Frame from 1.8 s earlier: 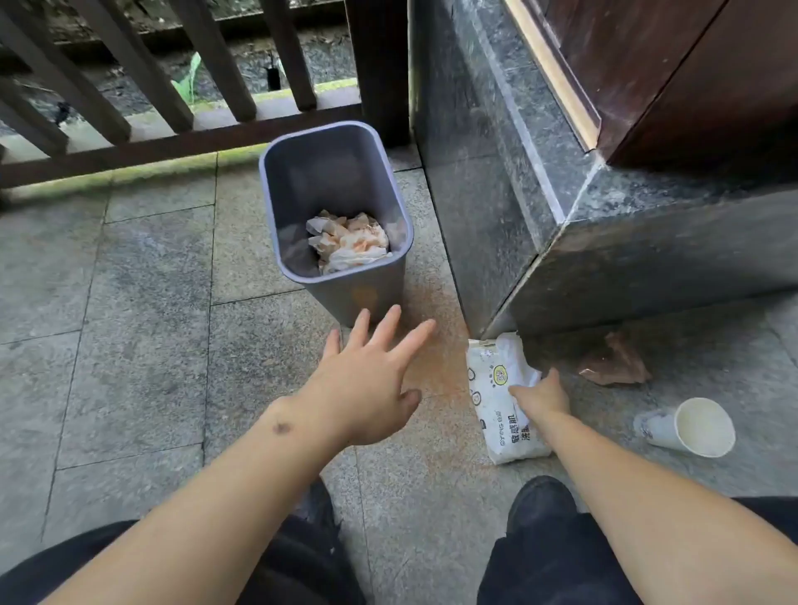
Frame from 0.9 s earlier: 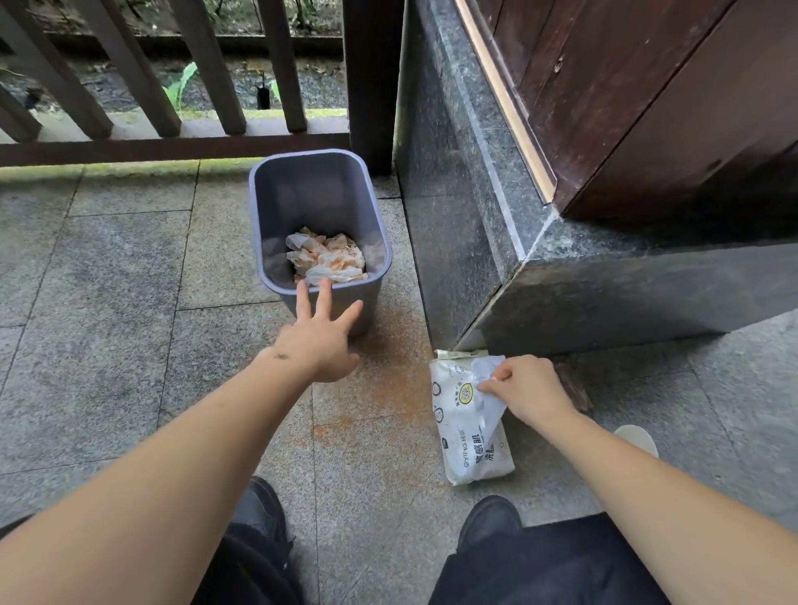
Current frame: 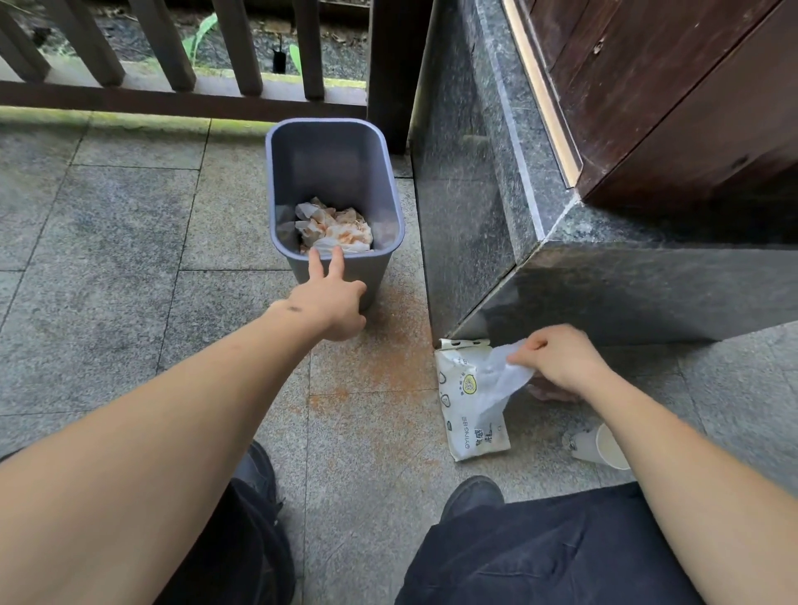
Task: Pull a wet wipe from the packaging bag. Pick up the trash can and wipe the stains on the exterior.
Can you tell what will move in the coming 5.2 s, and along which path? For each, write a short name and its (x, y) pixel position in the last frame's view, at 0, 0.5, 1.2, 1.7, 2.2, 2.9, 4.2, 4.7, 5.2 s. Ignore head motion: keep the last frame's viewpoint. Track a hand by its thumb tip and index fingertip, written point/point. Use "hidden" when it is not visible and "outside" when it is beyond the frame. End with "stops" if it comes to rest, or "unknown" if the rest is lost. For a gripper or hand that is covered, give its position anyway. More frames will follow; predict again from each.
gray-purple plastic trash can: (334, 205) (334, 205) (333, 197) (329, 218) (299, 307) (223, 296) (281, 306) (280, 314) (322, 317)
white wet wipe: (501, 377) (518, 344) (445, 317) (450, 316) (438, 267) (632, 335) (363, 214) (337, 248) (330, 272)
left hand: (354, 315)/(355, 299) (359, 308)/(358, 293) (403, 258)/(427, 223) (369, 182)/(381, 163) (255, 180)/(282, 177) (76, 160)/(52, 70) (263, 168)/(274, 124) (282, 160)/(280, 117) (328, 171)/(316, 119)
right hand: (510, 358)/(533, 368) (542, 299)/(551, 317) (458, 316)/(457, 292) (470, 312)/(476, 305) (456, 252)/(479, 274) (675, 352)/(678, 308) (391, 201)/(387, 200) (347, 222)/(338, 193) (329, 233)/(323, 185)

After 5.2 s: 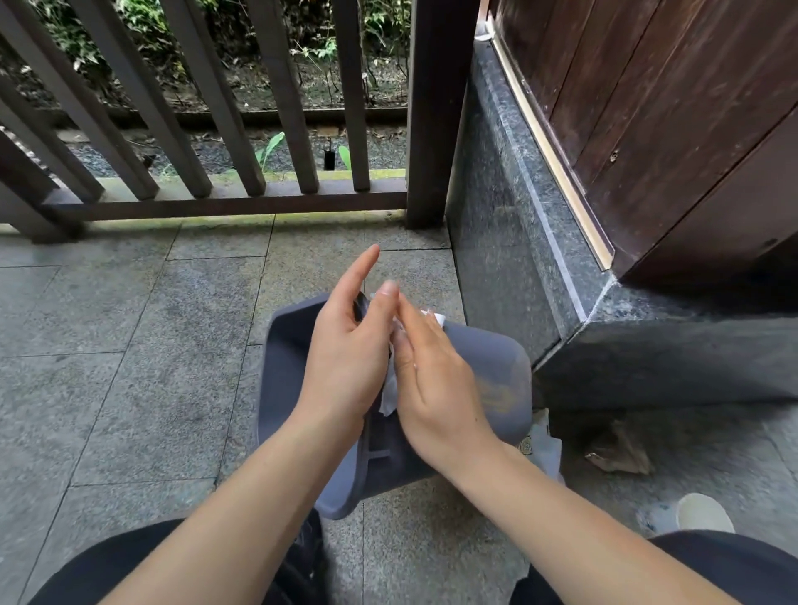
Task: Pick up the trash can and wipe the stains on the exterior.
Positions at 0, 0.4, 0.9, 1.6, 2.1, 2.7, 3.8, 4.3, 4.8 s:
gray-purple plastic trash can: (387, 397) (414, 422) (393, 410) (365, 418) (316, 410) (355, 373) (368, 411) (388, 421) (346, 404)
white wet wipe: (397, 362) (408, 337) (380, 348) (369, 358) (361, 377) (378, 340) (361, 339) (405, 337) (369, 354)
left hand: (394, 281)/(384, 242) (385, 281)/(382, 259) (341, 287)/(363, 297) (339, 331)/(356, 309) (323, 310)/(331, 297) (312, 301)/(332, 287) (379, 318)/(383, 300) (356, 317)/(364, 285) (343, 312)/(354, 292)
right hand: (396, 330)/(388, 289) (379, 355)/(365, 331) (351, 372)/(347, 318) (373, 359)/(362, 324) (349, 374)/(344, 327) (392, 339)/(384, 302) (356, 374)/(386, 310) (416, 340)/(410, 300) (354, 354)/(350, 310)

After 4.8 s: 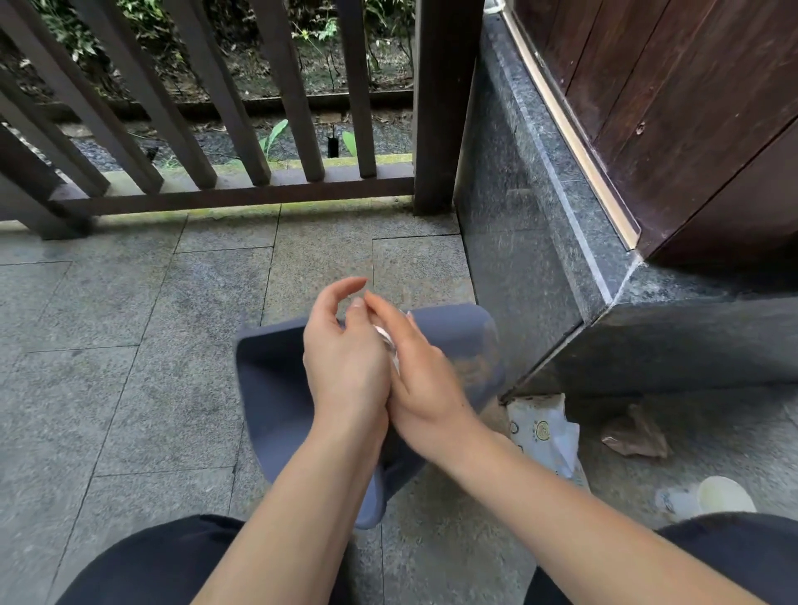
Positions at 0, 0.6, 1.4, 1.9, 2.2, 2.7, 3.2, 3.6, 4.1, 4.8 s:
gray-purple plastic trash can: (365, 393) (389, 376) (381, 419) (415, 394) (406, 394) (382, 396) (396, 389) (367, 392) (429, 391) (410, 398)
white wet wipe: (387, 342) (407, 340) (466, 388) (431, 369) (511, 355) (415, 363) (496, 321) (391, 373) (457, 331) (407, 363)
left hand: (358, 299)/(370, 279) (361, 275)/(382, 256) (344, 306)/(335, 253) (332, 297)/(319, 273) (321, 294)/(313, 269) (324, 312)/(319, 275) (313, 313)/(320, 275) (316, 313)/(325, 279) (342, 297)/(356, 255) (345, 297)/(353, 255)
right hand: (372, 342)/(365, 298) (408, 333)/(397, 286) (470, 377)/(450, 331) (446, 405)/(427, 339) (518, 357)/(524, 310) (406, 425)/(396, 360) (474, 342)/(483, 308) (378, 416)/(365, 342) (471, 353)/(458, 305) (438, 393)/(425, 337)

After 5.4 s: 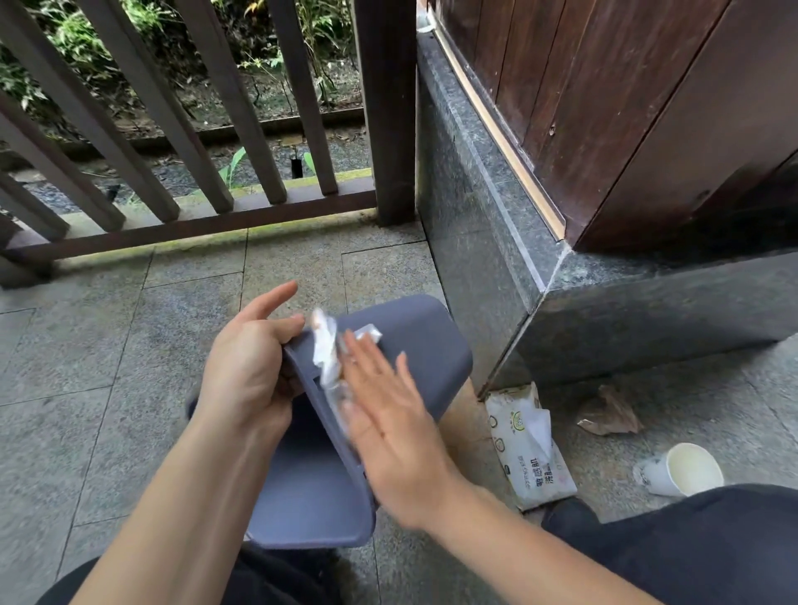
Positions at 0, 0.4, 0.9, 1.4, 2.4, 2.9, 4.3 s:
gray-purple plastic trash can: (343, 414) (375, 404) (357, 421) (379, 428) (376, 420) (364, 417) (303, 330)
white wet wipe: (334, 358) (472, 319) (443, 320) (419, 318) (469, 338) (388, 395) (456, 404)
left hand: (300, 322)/(303, 279) (321, 332)/(335, 284) (334, 334)/(353, 290) (330, 334)/(346, 289) (315, 338)/(312, 311) (341, 335)/(320, 309) (301, 285)/(284, 231)
right hand: (344, 392)/(337, 333) (475, 343)/(488, 314) (436, 338)/(451, 303) (432, 336)/(433, 295) (462, 355)/(459, 325) (360, 425)/(368, 371) (428, 384)/(436, 379)

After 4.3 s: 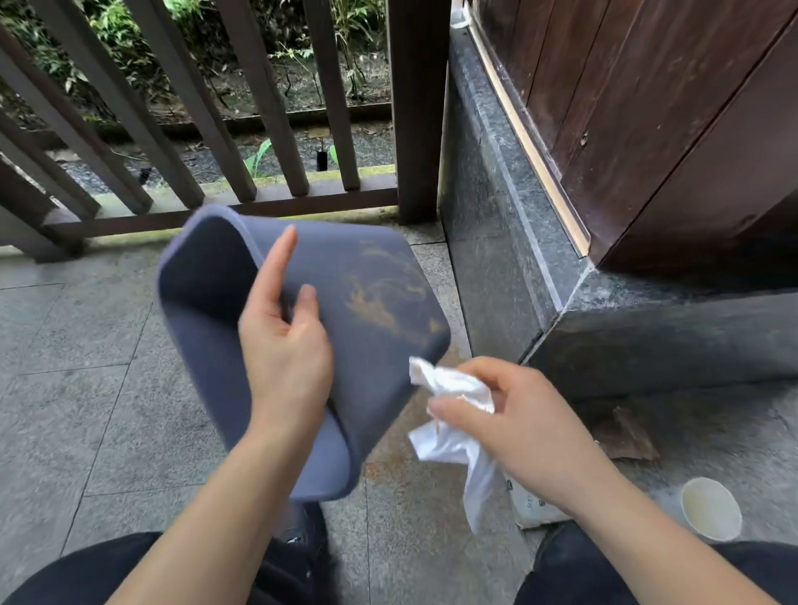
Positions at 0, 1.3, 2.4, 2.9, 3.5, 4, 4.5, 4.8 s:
gray-purple plastic trash can: (305, 334) (347, 395) (357, 394) (383, 409) (376, 418) (338, 402) (335, 409) (347, 420)
white wet wipe: (456, 424) (456, 349) (326, 401) (454, 284) (355, 423) (412, 384) (470, 363) (411, 353)
left hand: (307, 287)/(292, 232) (310, 315)/(291, 243) (319, 318)/(318, 257) (378, 322)/(358, 241) (350, 314)/(339, 264) (290, 294)/(271, 252) (326, 317)/(306, 257) (367, 329)/(358, 273)
right hand: (429, 401)/(438, 395) (444, 352)/(468, 311) (327, 435)/(331, 344) (455, 294)/(471, 255) (354, 456)/(360, 372) (419, 408)/(424, 354) (464, 373)/(477, 350) (406, 374)/(422, 328)

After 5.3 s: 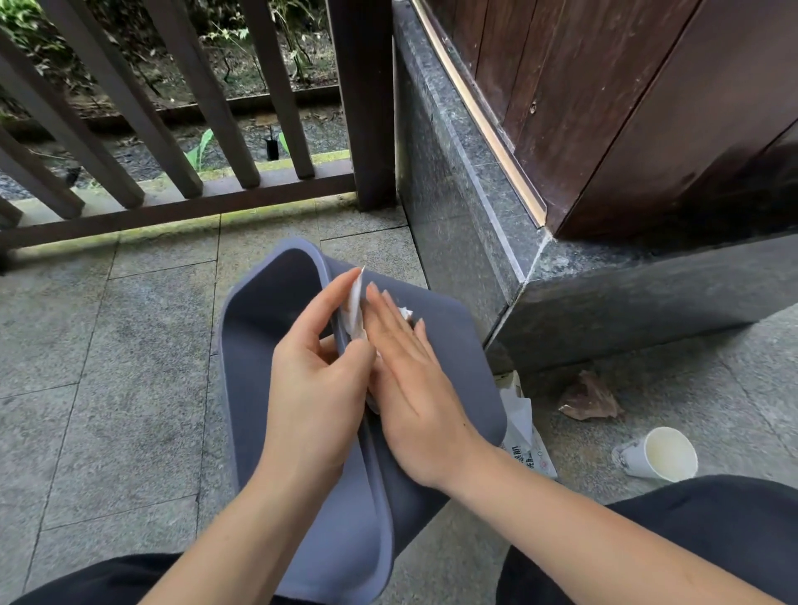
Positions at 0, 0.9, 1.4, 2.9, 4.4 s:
gray-purple plastic trash can: (353, 409) (370, 423) (334, 392) (296, 382) (296, 347)
white wet wipe: (362, 318) (366, 317) (314, 389) (366, 277) (352, 407)
left hand: (367, 349)/(370, 271) (315, 380)/(328, 285) (285, 357)/(294, 271) (338, 334)/(342, 259) (272, 309)/(254, 230)
right hand: (372, 347)/(366, 289) (382, 339)/(380, 286) (319, 420)/(308, 344) (365, 264)/(359, 289) (322, 401)/(361, 408)

